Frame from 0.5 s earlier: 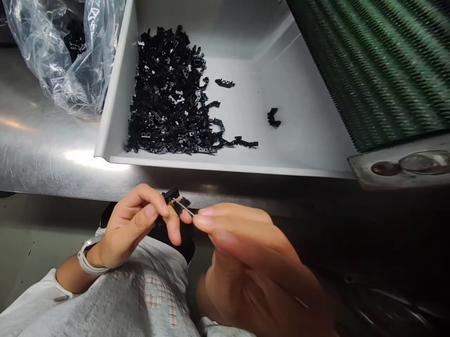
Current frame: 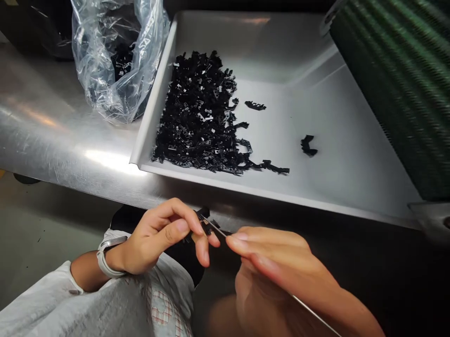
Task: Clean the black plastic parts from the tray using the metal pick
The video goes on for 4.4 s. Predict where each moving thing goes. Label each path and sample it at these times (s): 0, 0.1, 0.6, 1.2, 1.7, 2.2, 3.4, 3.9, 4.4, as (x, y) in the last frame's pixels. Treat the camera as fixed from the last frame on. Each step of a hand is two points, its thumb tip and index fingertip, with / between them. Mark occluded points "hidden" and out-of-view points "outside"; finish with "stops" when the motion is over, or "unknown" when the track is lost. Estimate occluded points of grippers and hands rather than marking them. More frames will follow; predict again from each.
thin metal pick: (256, 265) (259, 269) (281, 296) (283, 291) (286, 298) hidden (275, 287) (277, 281) (278, 276)
bunch of curved black plastic parts: (202, 221) (201, 220) (196, 219) (200, 221) (204, 222) (200, 217) (200, 216) (199, 214) (199, 209)
left hand: (188, 220)/(202, 241) (186, 221)/(199, 241) (177, 220)/(193, 237) (181, 219)/(197, 236) (184, 223)/(198, 240) (183, 213)/(194, 224) (181, 210)/(191, 218) (182, 206)/(195, 216) (181, 202)/(194, 211)

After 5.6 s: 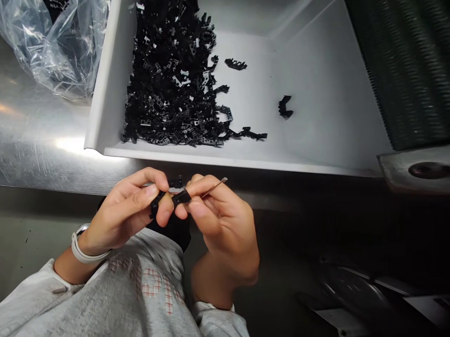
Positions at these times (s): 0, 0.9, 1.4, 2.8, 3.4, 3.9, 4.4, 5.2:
thin metal pick: (210, 191) (205, 188) (209, 186) (211, 187) (207, 185) (207, 180) (201, 179) (214, 182)
bunch of curved black plastic parts: (173, 195) (177, 203) (181, 200) (175, 191) (174, 198) (169, 194) (167, 196) (168, 192)
left hand: (160, 184)/(162, 193) (167, 199)/(172, 211) (171, 195)/(175, 210) (166, 188)/(159, 192) (169, 195)/(168, 202) (169, 188)/(167, 186) (167, 187)/(168, 185) (162, 187)/(169, 178)
right hand: (180, 197)/(190, 207) (173, 201)/(186, 205) (187, 192)/(190, 202) (177, 191)/(185, 191) (175, 190)/(181, 194) (184, 184)/(180, 184) (172, 181)/(179, 194) (181, 183)/(188, 193)

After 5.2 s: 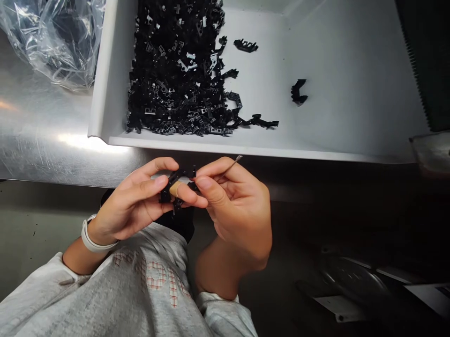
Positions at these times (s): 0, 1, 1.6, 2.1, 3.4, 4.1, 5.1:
thin metal pick: (228, 169) (235, 167) (226, 178) (223, 176) (222, 179) (209, 192) (220, 192)
bunch of curved black plastic parts: (178, 182) (181, 180) (191, 190) (185, 183) (178, 201) (182, 194) (183, 194)
left hand: (171, 177)/(179, 167) (173, 177)/(176, 165) (177, 191)/(182, 187) (172, 186)/(181, 172) (171, 211)/(174, 216) (173, 201)/(181, 198) (178, 201)/(189, 203)
right hand: (191, 172)/(199, 182) (202, 168)/(200, 172) (192, 182)/(194, 188) (197, 179)/(191, 180) (198, 184)/(194, 184) (188, 199)/(182, 169) (207, 179)/(194, 185)

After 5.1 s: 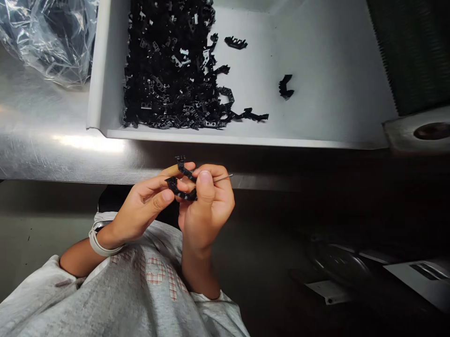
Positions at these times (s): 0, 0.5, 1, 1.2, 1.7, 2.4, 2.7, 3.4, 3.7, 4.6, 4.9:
thin metal pick: (218, 180) (218, 181) (223, 184) (226, 187) (217, 194) (225, 188) (224, 192) (208, 203) (211, 205) (315, 193) (300, 204)
bunch of curved black plastic parts: (183, 183) (182, 189) (177, 192) (176, 194) (172, 192) hidden hidden hidden hidden hidden hidden
pair of curved black plastic parts: hidden hidden hidden hidden hidden hidden hidden hidden (192, 108) (244, 122) (218, 189)
left hand: (178, 190)/(188, 192) (177, 190)/(180, 200) (167, 198)/(167, 207) (164, 198)/(167, 207) (160, 195)/(164, 204) unknown
right hand: (205, 168)/(193, 175) (205, 168)/(192, 172) (201, 175)/(195, 178) (203, 177)/(200, 181) (194, 192)/(192, 174) (210, 178)/(195, 190) (212, 184)/(196, 193) (195, 197)/(181, 204) (200, 200)/(184, 206) (279, 184)/(246, 157) (247, 192)/(217, 184)

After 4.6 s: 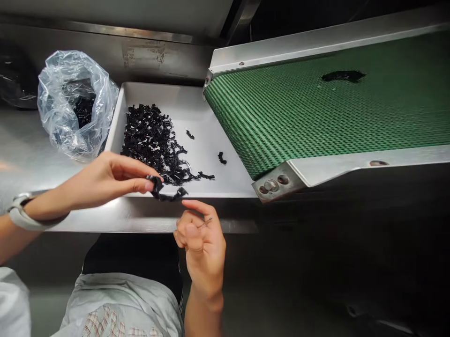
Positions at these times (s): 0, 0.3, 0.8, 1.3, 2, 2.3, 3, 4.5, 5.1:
thin metal pick: (204, 224) (189, 227) (197, 228) (203, 223) (179, 224) (178, 227) (186, 250) (167, 225) (168, 220)
pair of curved black plastic parts: (166, 192) (160, 222) (164, 223) (171, 218) (154, 214) (153, 214) (153, 225) (151, 216) (153, 215)
left hand: (157, 185)/(162, 182) (149, 209)/(152, 199) (145, 210)/(149, 208) (136, 215)/(147, 207) (142, 215)/(160, 207) (137, 212)/(159, 207) (148, 222)/(152, 247) (144, 212)/(149, 237) (144, 218)/(154, 237)
right hand: (185, 219)/(180, 206) (168, 222)/(162, 220) (173, 221)/(168, 221) (183, 215)/(180, 218) (152, 220)/(159, 219) (150, 223)/(156, 218) (154, 224)/(140, 231) (178, 241)/(172, 245) (169, 232)/(164, 226)

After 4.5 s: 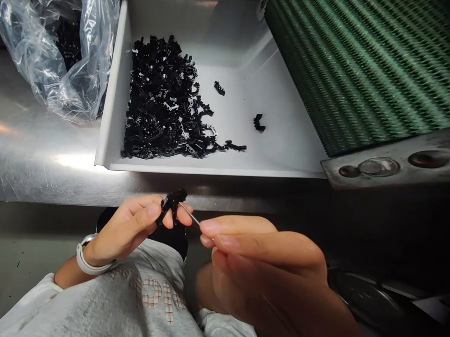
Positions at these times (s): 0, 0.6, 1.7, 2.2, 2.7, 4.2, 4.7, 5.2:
thin metal pick: (214, 241) (206, 220) hidden hidden (255, 264) hidden (251, 273) (264, 267)
left hand: (162, 200)/(168, 230) (161, 203)/(175, 227) (157, 209)/(174, 236) (158, 211)/(174, 237) (159, 198)/(163, 229) (162, 203)/(162, 235) (161, 202)/(160, 234) (159, 200)/(165, 233)

